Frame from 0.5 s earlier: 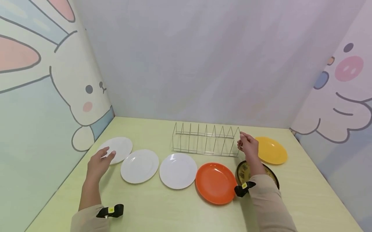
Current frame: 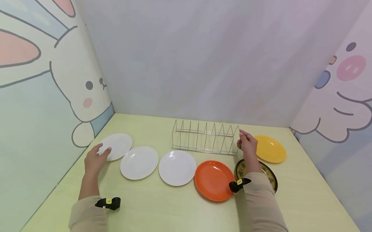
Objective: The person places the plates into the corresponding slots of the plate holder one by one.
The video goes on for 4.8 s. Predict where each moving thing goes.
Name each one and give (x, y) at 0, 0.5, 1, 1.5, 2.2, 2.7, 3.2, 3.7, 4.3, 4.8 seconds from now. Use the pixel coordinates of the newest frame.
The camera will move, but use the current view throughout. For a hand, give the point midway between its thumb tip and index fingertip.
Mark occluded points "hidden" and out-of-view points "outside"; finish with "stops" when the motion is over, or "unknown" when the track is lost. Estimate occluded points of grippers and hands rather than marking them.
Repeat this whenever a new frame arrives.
white plate: (115, 147) (115, 147) (115, 147) (114, 148) (108, 143) (106, 141) (116, 136) (133, 133) (149, 130) (158, 127)
left hand: (101, 147) (93, 147) (97, 153) (96, 155) (88, 147) (87, 143) (99, 138) (115, 134) (134, 130) (143, 127)

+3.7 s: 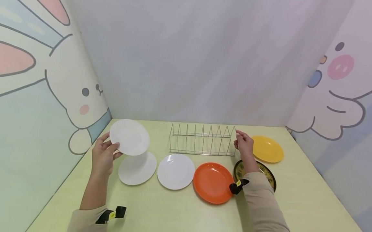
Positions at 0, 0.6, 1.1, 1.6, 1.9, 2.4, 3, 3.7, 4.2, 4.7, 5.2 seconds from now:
white plate: (130, 137) (146, 134) (155, 131) (158, 127) (163, 126) (171, 129) (175, 133) stops
left hand: (112, 139) (131, 134) (140, 131) (146, 128) (153, 127) (164, 130) (171, 133) (171, 141) (165, 148) (157, 149) (145, 150)

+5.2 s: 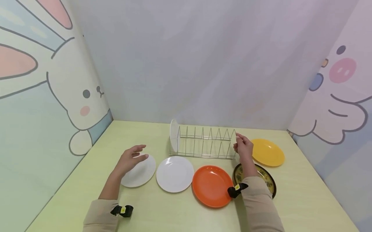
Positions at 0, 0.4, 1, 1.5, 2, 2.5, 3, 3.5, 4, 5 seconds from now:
white plate: (138, 171) (138, 171) (138, 171) (137, 169) (134, 169) (134, 167) (139, 156) (140, 148) (145, 145) (151, 136)
left hand: (144, 152) (134, 152) (124, 162) (123, 167) (119, 167) (117, 162) (121, 152) (123, 147) (128, 146) (136, 142)

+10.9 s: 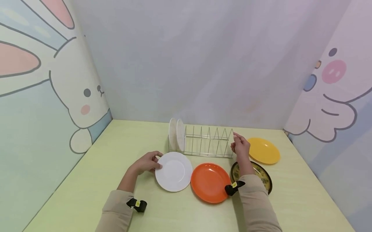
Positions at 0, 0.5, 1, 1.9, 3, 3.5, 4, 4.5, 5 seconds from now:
white plate: (174, 171) (173, 164) (174, 162) (178, 146) (181, 125) (183, 129) (185, 134) stops
left hand: (161, 165) (161, 158) (160, 157) (163, 144) (173, 132) (176, 135) (179, 137) (181, 137) (183, 139)

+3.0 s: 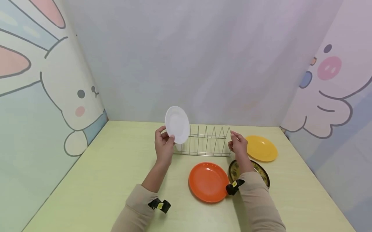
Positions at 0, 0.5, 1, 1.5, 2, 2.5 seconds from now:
white plate: (177, 125) (180, 129) (182, 134) stops
left hand: (169, 132) (173, 135) (176, 137) (178, 137) (180, 139) (182, 145)

